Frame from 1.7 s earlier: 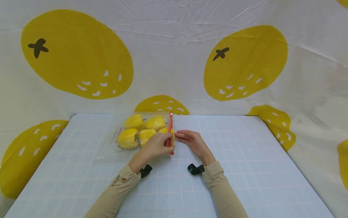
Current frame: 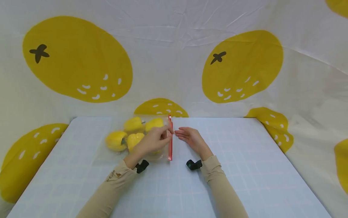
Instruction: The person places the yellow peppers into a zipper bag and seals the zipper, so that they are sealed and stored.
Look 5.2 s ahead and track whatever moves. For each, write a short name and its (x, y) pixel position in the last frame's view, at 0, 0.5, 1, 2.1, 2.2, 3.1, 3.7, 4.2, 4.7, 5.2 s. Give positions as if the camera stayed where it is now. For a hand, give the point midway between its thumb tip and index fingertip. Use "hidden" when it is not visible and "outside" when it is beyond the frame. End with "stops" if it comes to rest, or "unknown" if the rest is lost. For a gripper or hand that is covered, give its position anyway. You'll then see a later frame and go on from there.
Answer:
clear zipper bag with red seal: (138, 139) (138, 139) (142, 139) (140, 138) (141, 137) (144, 135) stops
left hand: (171, 136) (165, 109) (167, 112) (164, 106) (164, 105) (161, 102) (161, 99) (158, 98) (107, 130) (112, 150)
right hand: (179, 129) (169, 117) (167, 112) (165, 107) (165, 107) (167, 134) (171, 161) (173, 162) (173, 159) (175, 154)

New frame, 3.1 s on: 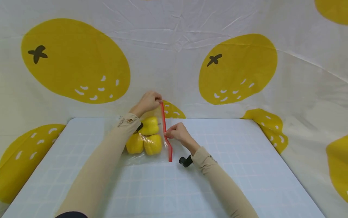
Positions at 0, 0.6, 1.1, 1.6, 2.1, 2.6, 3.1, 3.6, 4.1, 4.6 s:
clear zipper bag with red seal: (141, 136) (142, 134) (143, 134) (140, 135) (141, 136) (149, 137) (153, 139) (165, 139) stops
yellow bell pepper: (153, 145) (153, 145) (153, 145) (153, 145) (158, 143) (166, 144) (170, 146) (183, 147) stops
left hand: (158, 103) (159, 100) (156, 100) (105, 130) (109, 150) (122, 153) (126, 154) (134, 155) (132, 156) (132, 159)
right hand: (164, 135) (168, 161) (169, 162) (170, 160) (172, 155) (186, 150) (184, 153) (197, 151) stops

